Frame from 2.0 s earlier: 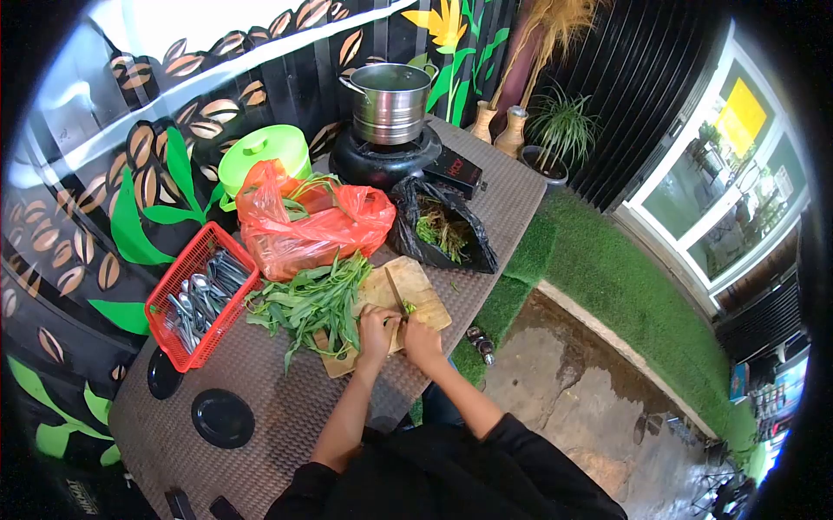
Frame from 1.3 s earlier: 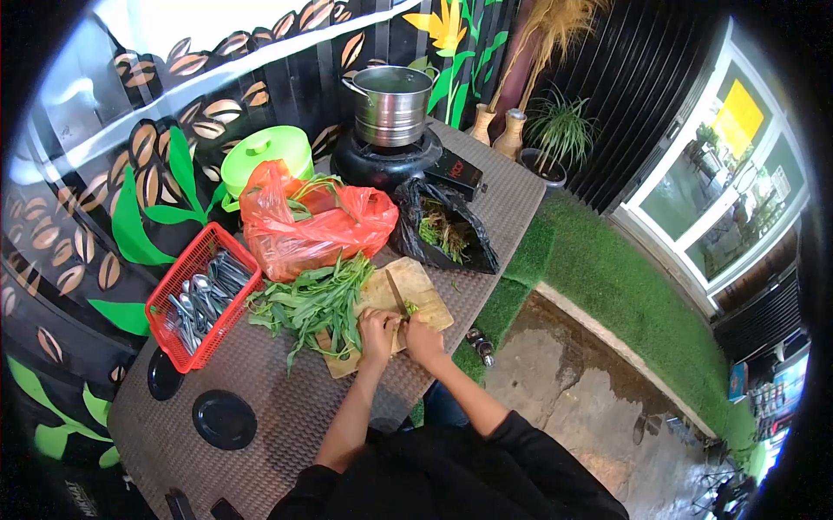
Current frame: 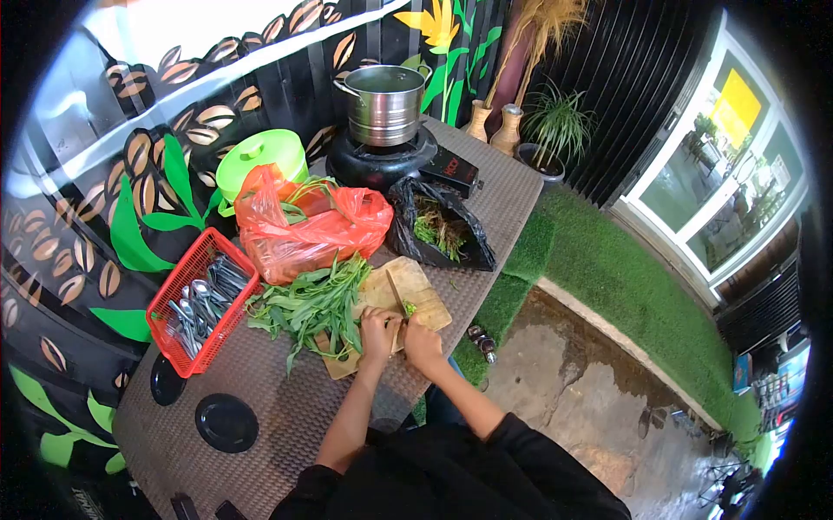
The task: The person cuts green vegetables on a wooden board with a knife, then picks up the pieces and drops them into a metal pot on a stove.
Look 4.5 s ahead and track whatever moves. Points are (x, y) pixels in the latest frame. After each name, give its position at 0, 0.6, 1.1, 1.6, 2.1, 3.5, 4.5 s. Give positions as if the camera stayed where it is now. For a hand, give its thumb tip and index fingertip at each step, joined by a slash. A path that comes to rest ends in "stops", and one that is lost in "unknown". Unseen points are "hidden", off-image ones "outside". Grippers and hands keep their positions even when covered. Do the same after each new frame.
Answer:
left hand: (397, 318)/(397, 315) (392, 316)/(391, 312) (390, 318)/(386, 313) (392, 315)/(388, 310) (393, 316)/(389, 310) (389, 315)/(381, 309) (383, 316)/(379, 315)

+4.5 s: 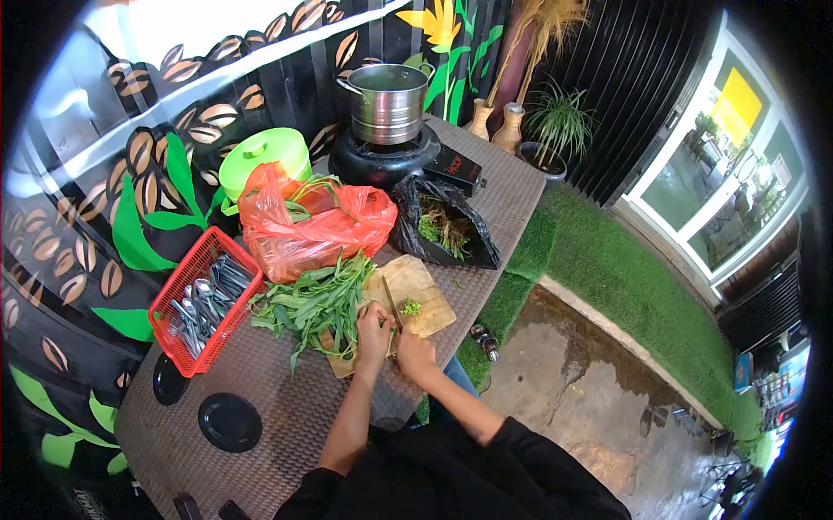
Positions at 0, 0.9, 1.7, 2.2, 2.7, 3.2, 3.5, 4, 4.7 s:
kitchen knife with black handle: (393, 305) (395, 310) (367, 312) (385, 299) (404, 291) (397, 304) (385, 312) (387, 311) (404, 287)
small bunch of leafy green stems: (384, 321) (368, 334) (349, 333) (350, 334) (375, 334) (372, 335) (358, 344) (369, 345) (388, 342)
left hand: (388, 314)/(383, 313) (361, 328)/(365, 320) (339, 308)/(342, 306) (332, 315)/(340, 311) (374, 321)/(375, 309) (359, 305)/(371, 306) (352, 311)/(367, 309) (372, 319)/(377, 316) (386, 317)/(391, 313)
right hand: (399, 329)/(409, 327) (405, 333)/(416, 331) (368, 340)/(380, 334) (385, 327)/(392, 328) (400, 320)/(407, 325) (395, 333)/(404, 331) (388, 341)/(400, 340) (392, 337)/(402, 336) (395, 317)/(399, 319)

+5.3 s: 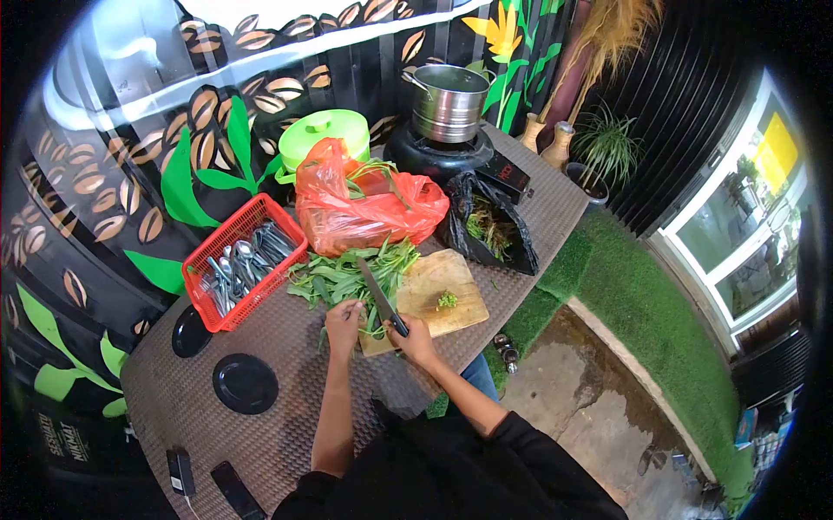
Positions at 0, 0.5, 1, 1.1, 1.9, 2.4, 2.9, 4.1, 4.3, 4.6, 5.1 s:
kitchen knife with black handle: (383, 299) (384, 297) (395, 293) (397, 290) (410, 262) (416, 264) (410, 281) (399, 281) (415, 280) (424, 278) (441, 276)
small bunch of leafy green stems: (364, 320) (371, 324) (373, 323) (374, 323) (396, 320) (393, 323) (384, 327) (368, 331) (380, 330) (407, 322) (418, 317)
left hand: (359, 299)/(359, 297) (375, 318)/(374, 313) (381, 332)/(379, 322) (381, 325)/(378, 316) (400, 294)/(402, 288) (393, 295)/(396, 293) (383, 298)/(383, 294) (365, 304)/(371, 303) (380, 302)/(384, 301) (402, 297)/(407, 291) (412, 290)/(414, 293)
right hand: (392, 327)/(391, 320) (396, 319)/(399, 314) (398, 318)/(403, 318) (400, 317)/(405, 318) (407, 299)/(412, 297) (410, 302)/(423, 296) (417, 308)/(425, 307) (397, 307)/(405, 307) (409, 308)/(414, 308) (416, 308)/(421, 308) (432, 302)/(441, 307)

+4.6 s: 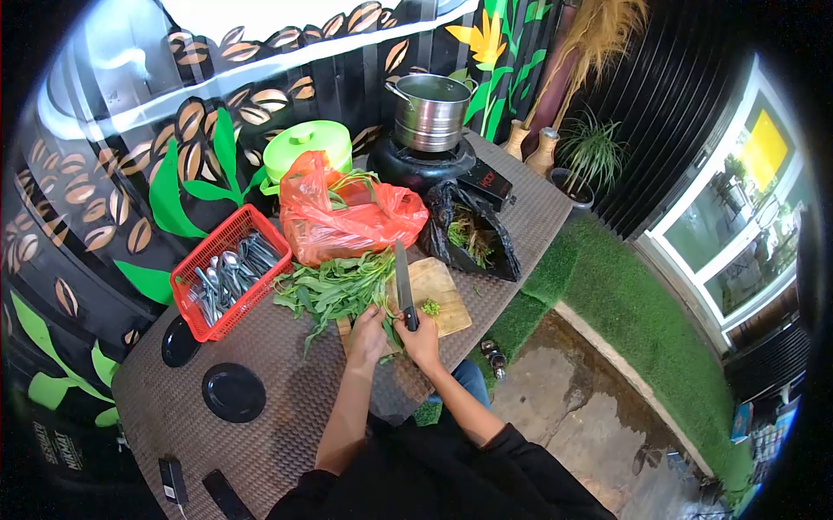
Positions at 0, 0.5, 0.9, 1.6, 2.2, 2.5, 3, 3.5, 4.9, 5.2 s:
kitchen knife with black handle: (405, 287) (421, 285) (431, 319) (426, 321) (420, 319) (425, 313) (426, 317) (424, 309) stops
small bunch of leafy green stems: (389, 330) (400, 325) (399, 316) (376, 321) stops
left hand: (385, 306)/(389, 300) (394, 299)/(397, 302) (397, 317)/(402, 297) (402, 318)/(403, 304) (404, 317)/(409, 307) stops
right hand: (397, 317)/(403, 317) (413, 310)/(422, 315) (434, 340)/(440, 345) (429, 345)/(439, 347) (428, 344)/(440, 343) (431, 339)/(443, 340) (434, 339)/(445, 340) (427, 332)/(437, 333) stops

